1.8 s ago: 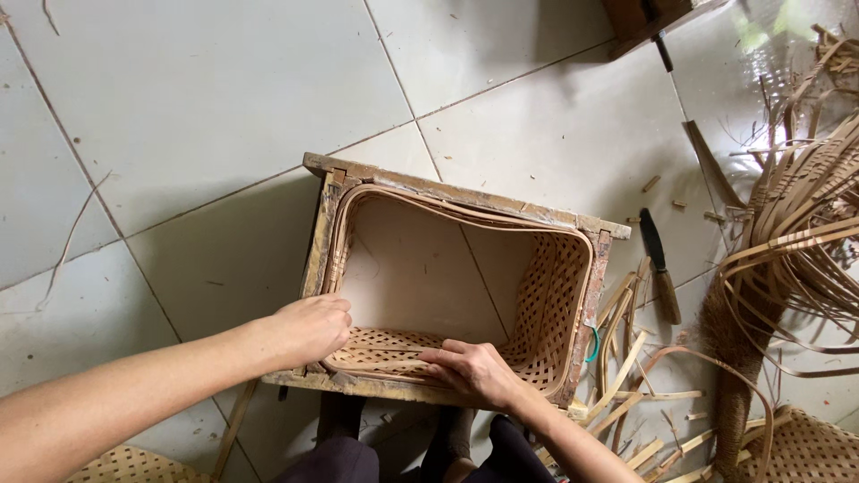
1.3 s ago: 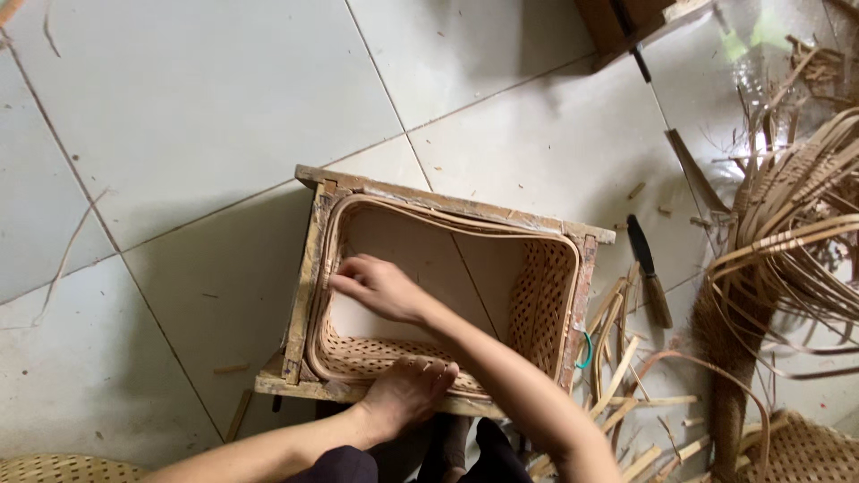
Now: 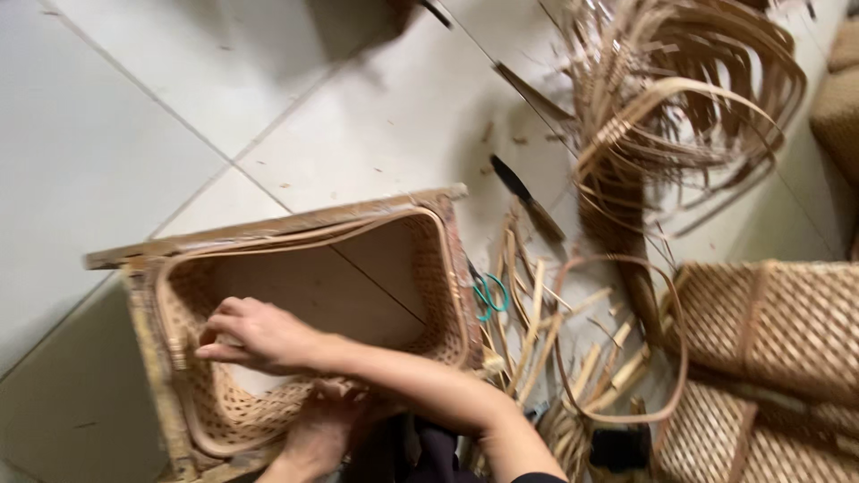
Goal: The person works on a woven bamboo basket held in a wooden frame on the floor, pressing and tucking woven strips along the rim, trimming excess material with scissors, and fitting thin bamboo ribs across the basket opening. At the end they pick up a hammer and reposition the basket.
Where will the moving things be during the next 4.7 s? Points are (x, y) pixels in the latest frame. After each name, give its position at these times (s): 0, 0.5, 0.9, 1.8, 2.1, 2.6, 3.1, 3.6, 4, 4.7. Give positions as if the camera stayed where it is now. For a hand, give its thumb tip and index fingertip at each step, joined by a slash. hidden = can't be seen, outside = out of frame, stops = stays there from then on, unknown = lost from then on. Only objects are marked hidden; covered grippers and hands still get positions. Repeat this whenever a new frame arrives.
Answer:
woven basket in wooden frame: (309, 335) (261, 250) (257, 240) (267, 318) (268, 319) stops
knife with wooden handle: (528, 200) (528, 200) (528, 200) (522, 198) (538, 216) (483, 297) (487, 302) (490, 266) (491, 257) (503, 303)
left hand: (358, 421)/(371, 381) (257, 380)/(291, 316) (299, 392)/(330, 330) (350, 343)/(362, 322) (349, 275)/(369, 256) (366, 273)/(376, 251) (368, 268)/(378, 253) (375, 264)/(375, 256) stops
right hand: (207, 359)/(213, 340) (488, 306)/(483, 306) (473, 322)/(472, 317) (518, 209)/(517, 187) (526, 220)/(527, 205) (459, 290)/(454, 274) (459, 278)/(453, 270) (442, 267)/(454, 270) (438, 263)/(451, 269) (469, 282)/(470, 281)

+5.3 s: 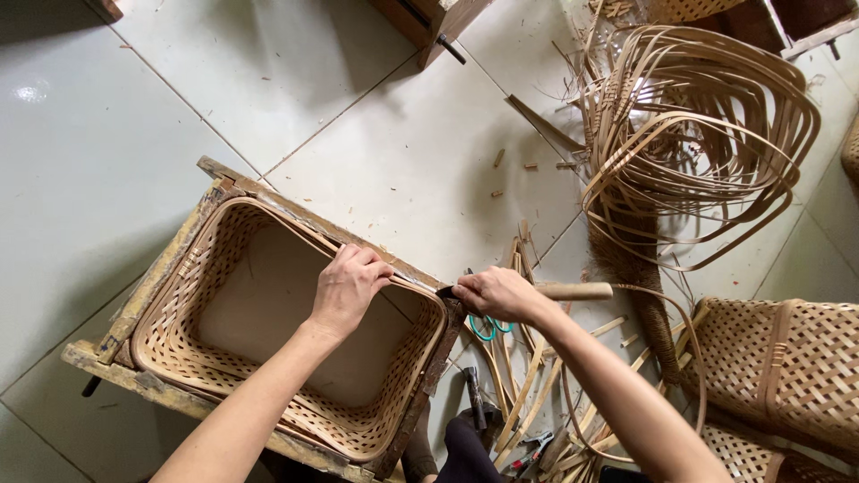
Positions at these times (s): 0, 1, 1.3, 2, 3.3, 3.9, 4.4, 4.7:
woven basket in wooden frame: (287, 329) (305, 317) (300, 318) (298, 317) (292, 313) stops
knife with wooden handle: (507, 291) (337, 196) (344, 193) (348, 175) (489, 340) stops
long bamboo rib: hidden hidden hidden hidden (521, 366) (542, 363) (588, 338) (531, 316)
left hand: (386, 280)/(384, 274) (238, 210)/(247, 194) (237, 210)/(252, 193) (236, 212)/(253, 193) (388, 394)/(381, 346) (320, 455)/(317, 448) (270, 362)/(264, 365) (301, 393)/(297, 389)
right hand: (455, 289)/(472, 298) (307, 186)/(307, 182) (316, 182)/(317, 183) (308, 183)/(318, 183) (541, 352)/(540, 343) (493, 415)/(509, 403) (643, 374)/(645, 376) (666, 238)/(658, 221)

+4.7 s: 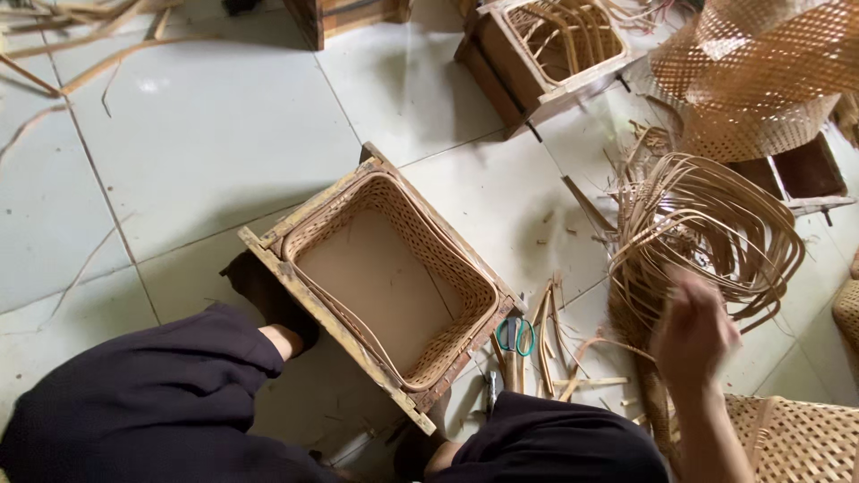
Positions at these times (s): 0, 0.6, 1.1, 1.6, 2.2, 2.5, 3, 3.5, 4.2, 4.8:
long bamboo rib: (564, 346) (454, 219) (435, 226) (404, 235) (421, 240) (426, 252) (441, 223) stops
long bamboo rib: hidden hidden hidden hidden hidden hidden (545, 354) (484, 256) (405, 264) (371, 268)
left hand: (364, 350)/(357, 349) (482, 308)/(477, 310) (478, 301)/(479, 300) (446, 304)/(446, 305) (452, 296)/(445, 303) (455, 333)/(448, 337) (410, 411)/(410, 390) (468, 349)/(469, 317) (442, 330)/(441, 327) (422, 319)/(418, 305)
right hand: (681, 287)/(676, 276) (440, 182)/(439, 172) (406, 194)/(416, 193) (375, 208)/(377, 208) (387, 228)/(384, 211) (541, 286)/(542, 279) (530, 325)/(540, 315) (489, 258)/(484, 246) (369, 221)/(375, 214) (346, 250)/(348, 238)

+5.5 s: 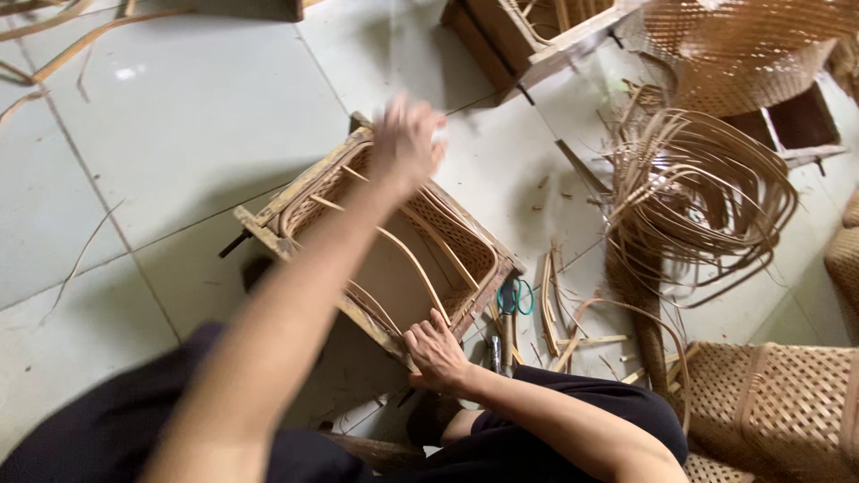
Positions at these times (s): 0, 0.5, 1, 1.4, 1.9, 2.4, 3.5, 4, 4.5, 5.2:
woven basket in wooden frame: (387, 252) (401, 207) (392, 245) (405, 249) (408, 245) (411, 233) stops
short bamboo rib: hidden hidden hidden (544, 292) (543, 224) (488, 239) (480, 248) (476, 237) stops
short bamboo rib: hidden hidden hidden hidden hidden (561, 293) (561, 293) (558, 320) (543, 251) (451, 255)
left hand: (438, 137)/(433, 122) (377, 298)/(402, 249) (387, 348)/(401, 305) (422, 361)/(429, 316) (429, 356)/(426, 323) (422, 352)/(427, 325) (444, 207)/(441, 201) (405, 349)/(402, 315) (395, 355)/(397, 324) (421, 299)/(416, 267)
right hand: (414, 378)/(415, 337) (482, 301)/(477, 266) (547, 286)/(553, 282) (536, 290)/(544, 283) (547, 213)/(534, 216) (486, 221)/(480, 220) (454, 227)/(460, 232) (539, 285)/(548, 281) (562, 206)/(557, 199) (455, 212)/(450, 216)

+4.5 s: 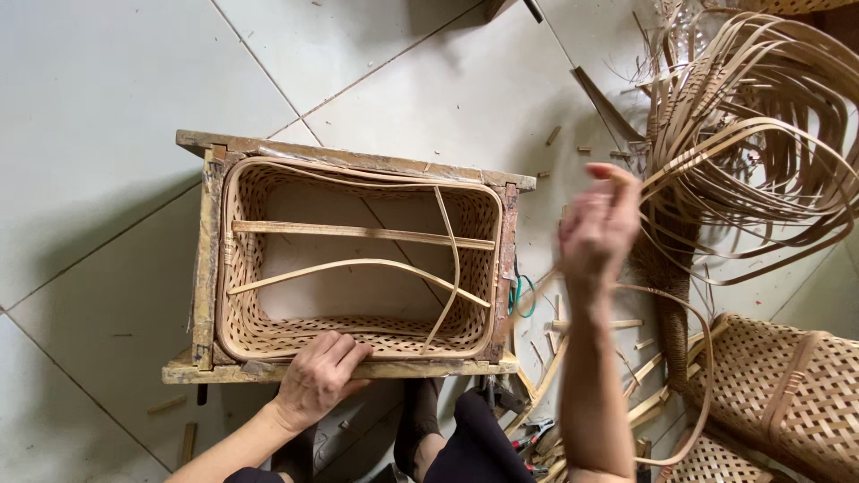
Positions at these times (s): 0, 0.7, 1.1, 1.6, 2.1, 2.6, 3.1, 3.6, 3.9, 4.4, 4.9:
short bamboo rib: (553, 272) (422, 280) (423, 277) stops
short bamboo rib: hidden (567, 261) (567, 261) (567, 261) (569, 253) (586, 225) (385, 273) (394, 262) stops
left hand: (365, 383)/(364, 349) (391, 319)/(380, 279) (383, 183)/(386, 172) (383, 174)/(383, 172) (338, 336)/(338, 312) (330, 382)/(331, 348) (339, 379)/(330, 350) (360, 167)/(362, 157) stops
right hand: (583, 190)/(577, 176) (431, 191)/(425, 194) (414, 193)/(420, 199) (401, 197)/(407, 198) (561, 220)/(571, 211) (588, 162)/(578, 157) (399, 186)/(391, 187) (389, 194)/(397, 193) (382, 196)/(391, 193) (387, 199)/(394, 193) (376, 200)/(382, 184)

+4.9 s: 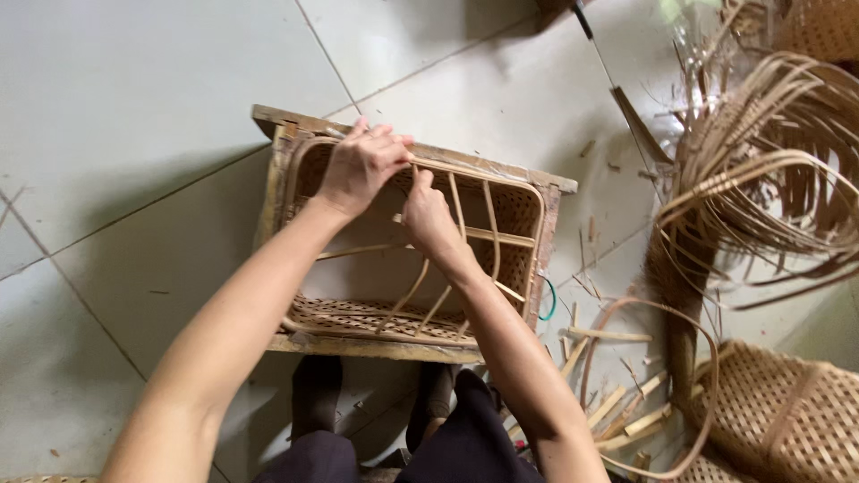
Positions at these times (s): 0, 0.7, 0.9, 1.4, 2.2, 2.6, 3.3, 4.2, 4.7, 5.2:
short bamboo rib: hidden hidden (562, 390) (473, 257) (393, 261) (389, 254) stops
claw hammer: (530, 409) (530, 409) (530, 409) hidden hidden hidden (501, 400) (518, 360) (472, 255) (362, 169)
left hand: (407, 161)/(404, 153) (332, 176)/(335, 173) (335, 189)/(342, 184) (356, 175)/(353, 172) (363, 171)/(360, 168) (351, 177)/(356, 169) (240, 290)/(219, 248) (306, 289)/(278, 252) (307, 292)/(278, 255) (308, 298)/(282, 260)
right hand: (413, 195)/(419, 180) (543, 296)/(549, 278) (575, 337)/(579, 331) (484, 194)/(480, 187) (382, 201)/(390, 201) (396, 213)/(393, 192) (513, 353)/(523, 339) (573, 340)/(571, 330) (471, 270)/(466, 255) (396, 194)/(383, 153)

